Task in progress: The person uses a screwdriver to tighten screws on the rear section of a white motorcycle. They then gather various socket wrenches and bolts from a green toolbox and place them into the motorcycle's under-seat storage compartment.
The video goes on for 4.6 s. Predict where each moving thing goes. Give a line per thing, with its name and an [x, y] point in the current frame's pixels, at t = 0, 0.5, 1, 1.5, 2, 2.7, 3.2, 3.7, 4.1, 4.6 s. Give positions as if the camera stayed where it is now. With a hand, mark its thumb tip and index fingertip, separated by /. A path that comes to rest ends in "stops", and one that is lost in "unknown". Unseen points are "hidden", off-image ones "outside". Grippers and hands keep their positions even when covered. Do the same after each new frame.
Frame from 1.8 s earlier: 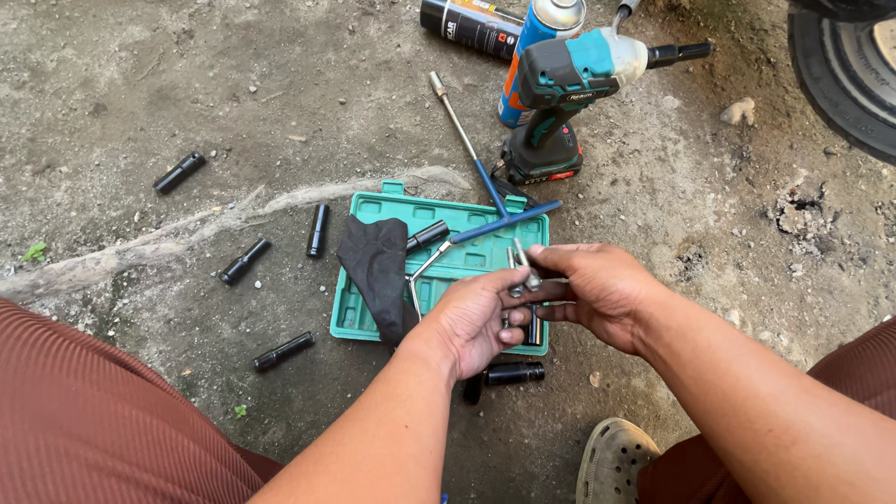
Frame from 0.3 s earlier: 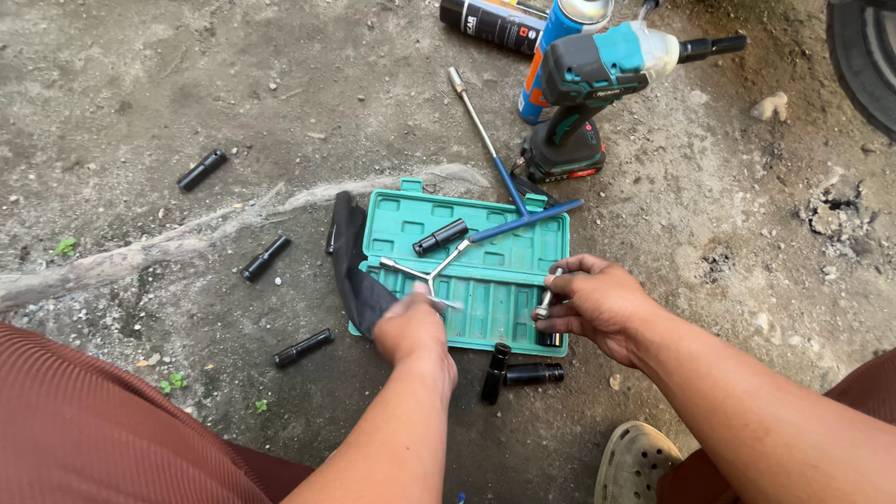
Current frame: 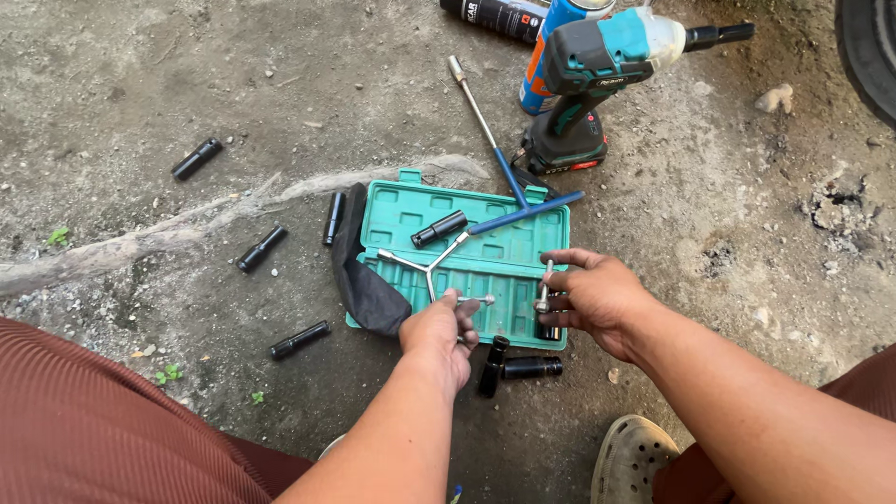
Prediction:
chrome Y-shaped socket wrench: [427, 270] [427, 270] [427, 270] [427, 270] [429, 294] [437, 253] hidden hidden hidden hidden
black cloth: [364, 280] [362, 282] [371, 250] [371, 250] [371, 250] [371, 250] [371, 250] [371, 250] hidden hidden
long silver bolt: [545, 287] [543, 293] [519, 287] [523, 289] [528, 310] [760, 267] hidden hidden hidden hidden
long silver bolt: [476, 300] [470, 298] [470, 298] [470, 298] [470, 298] [500, 309] hidden hidden hidden hidden
left hand: [450, 291]/[460, 297] [371, 292]/[321, 307] [322, 308]/[359, 298] [423, 299]/[421, 289] [439, 298]/[426, 294] [434, 274]/[457, 290] unknown
right hand: [546, 276]/[541, 263] [543, 285]/[540, 266] [539, 275]/[522, 279] [546, 279]/[536, 280] [534, 288]/[525, 281] [506, 319]/[517, 318] unknown

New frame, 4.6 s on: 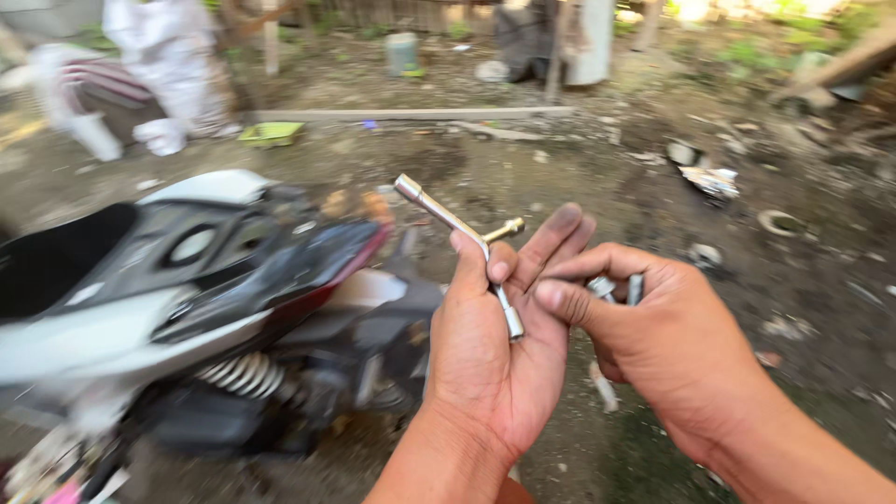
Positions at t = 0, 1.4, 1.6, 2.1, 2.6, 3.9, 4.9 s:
chrome Y-shaped socket wrench: [484, 244] outside outside outside outside outside outside
long silver bolt: [603, 290] outside outside outside outside hidden hidden
long silver bolt: [634, 290] outside outside outside hidden hidden hidden
short silver bolt: hidden hidden outside hidden hidden [66, 221] outside
left hand: [446, 230]/[500, 271] [286, 20]/[293, 8] [229, 3]/outside outside outside outside outside
right hand: [552, 290]/[546, 288] outside outside outside outside [52, 213]/[53, 224] [75, 216]/[72, 226]

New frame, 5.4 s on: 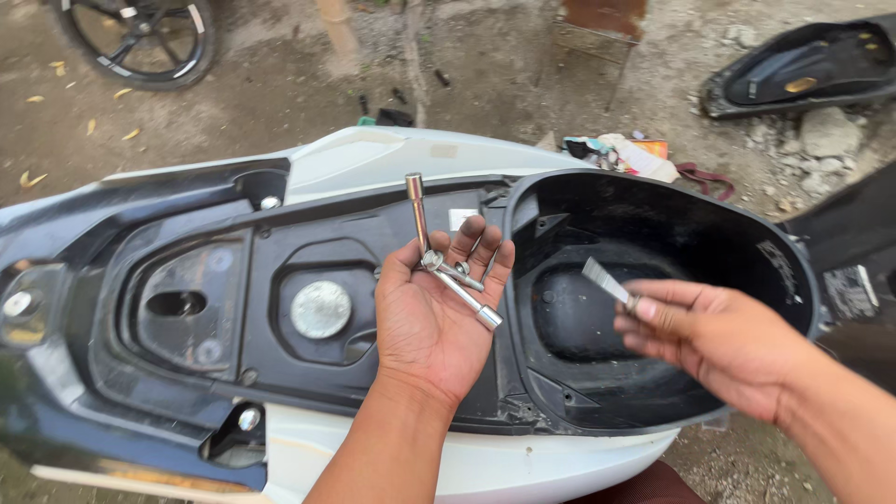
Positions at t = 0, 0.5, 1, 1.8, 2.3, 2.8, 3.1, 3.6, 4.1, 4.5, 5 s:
chrome Y-shaped socket wrench: [431, 260] [496, 257] [535, 263] [688, 285] [867, 330] [895, 391] [879, 398] [825, 404] [786, 422] [639, 480] outside
long silver bolt: [609, 284] [646, 252] [594, 277] [763, 311] outside outside outside outside outside [833, 446] outside
long silver bolt: hidden hidden hidden [752, 295] outside outside outside outside outside [819, 474] outside
short silver bolt: [463, 269] [530, 273] [571, 284] [719, 311] outside outside outside hidden hidden hidden hidden
left hand: [422, 241]/[440, 245] [484, 239]/[516, 219] [521, 239]/[554, 244] [676, 253]/[745, 248] [851, 296]/outside [862, 310]/outside [886, 325]/outside [889, 389]/[856, 310] [820, 397]/[801, 388] [662, 440]/[667, 428] outside
right hand: [644, 297]/[620, 295] [692, 267]/[657, 265] [619, 296]/[585, 286] [763, 286]/[733, 312] outside outside outside outside outside [814, 399]/[788, 420] outside

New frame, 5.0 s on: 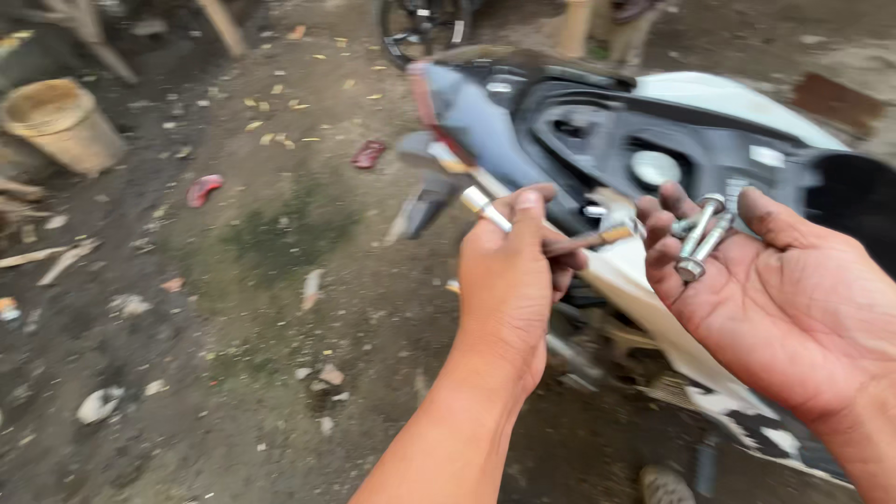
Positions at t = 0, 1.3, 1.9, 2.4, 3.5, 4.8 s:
chrome Y-shaped socket wrench: [532, 246] [319, 20] outside outside [607, 81] [617, 166]
long silver bolt: [699, 228] [365, 26] [433, 3] hidden [598, 122] [637, 156]
black deep socket: hidden hidden hidden hidden [590, 86] [633, 154]
thick black deep socket: hidden hidden hidden hidden [578, 109] [629, 171]
left hand: [529, 190]/[558, 192] [336, 5]/[344, 13] outside outside [612, 80]/[610, 84] [621, 172]/[625, 165]
right hand: [755, 197]/[680, 198] outside outside outside [598, 125]/[592, 126] [611, 189]/[603, 199]

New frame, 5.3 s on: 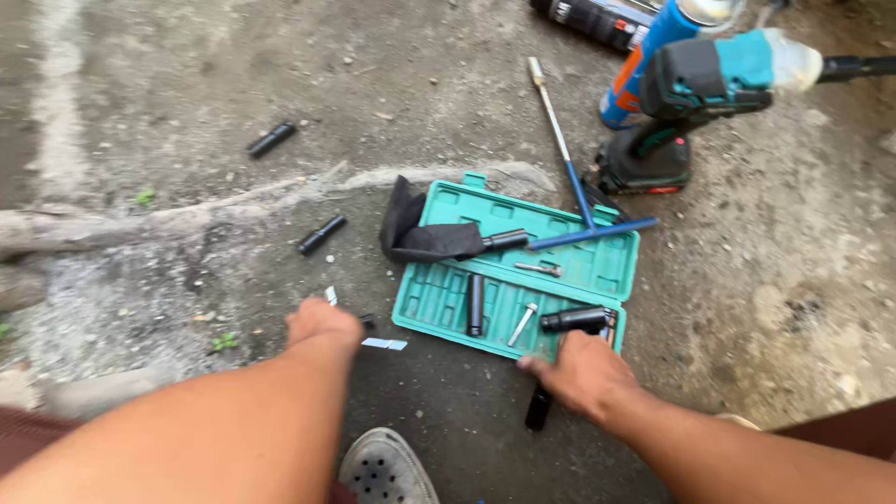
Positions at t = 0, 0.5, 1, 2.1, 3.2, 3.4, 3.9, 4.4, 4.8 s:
chrome Y-shaped socket wrench: [347, 330] [401, 316] [330, 277] [538, 263] [552, 255] [532, 270] [555, 253] [639, 190] [673, 189]
black deep socket: [272, 139] [272, 139] [272, 139] [272, 139] [427, 159] [446, 216] [469, 275] stops
black deep socket: [321, 234] [321, 234] [338, 241] [502, 282] [502, 282] [502, 282] hidden hidden hidden
black deep socket: [361, 323] [429, 289] [456, 300] [456, 300] [456, 300] [456, 300] hidden hidden hidden
black deep socket: [539, 406] [534, 322] [523, 263] hidden hidden hidden hidden hidden hidden
long black socket with adapter: [858, 67] [858, 67] [858, 67] [858, 67] [858, 67] [858, 67] [858, 67] outside outside
teal cordless impact wrench: [714, 88] [714, 88] [714, 88] [714, 88] [714, 88] [714, 88] [714, 88] [823, 145] [827, 156]
left hand: [337, 313]/[322, 304] [430, 280]/[405, 281] [347, 260]/[330, 256] [381, 236]/[362, 223] [408, 189]/[409, 170] [447, 217]/[440, 202] [576, 184]/[577, 184] [743, 175]/[680, 108] [779, 184]/[720, 116]
right hand: [527, 372]/[569, 376] [513, 322]/[555, 350] [520, 289]/[518, 313] [553, 260]/[564, 298] [558, 251]/[566, 294] [550, 268]/[560, 306] [690, 228]/[657, 244] outside/[865, 132] outside/[882, 151]

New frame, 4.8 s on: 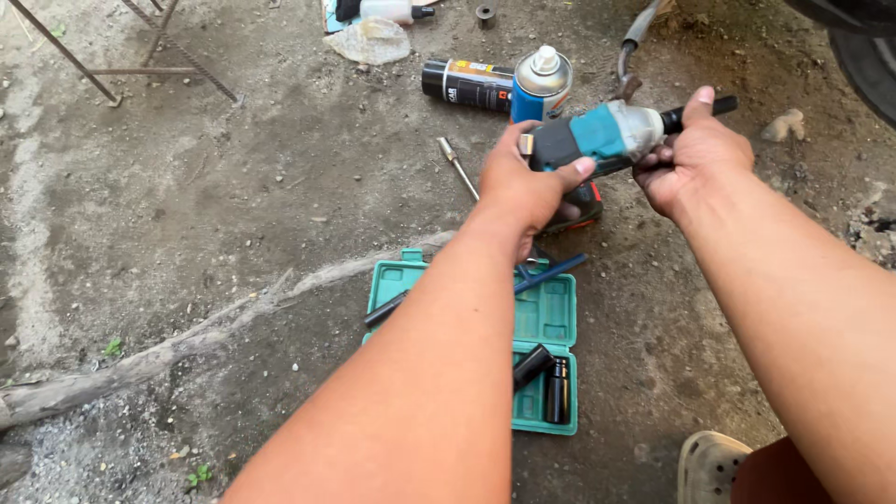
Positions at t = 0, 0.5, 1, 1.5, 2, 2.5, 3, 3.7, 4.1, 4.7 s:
chrome Y-shaped socket wrench: [526, 189] [503, 196] [497, 248] hidden hidden hidden hidden hidden hidden outside
long black socket with adapter: [699, 112] [854, 97] [717, 244] hidden hidden hidden hidden hidden hidden outside
teal cordless impact wrench: [588, 144] [563, 154] [615, 174] [615, 174] [615, 174] [615, 174] [615, 174] hidden hidden hidden
left hand: [588, 167]/[544, 127] [561, 179]/[531, 142] [546, 197]/[522, 203] unknown
right hand: [705, 85]/[679, 119] [853, 74]/[795, 110] [731, 228]/[715, 238] unknown

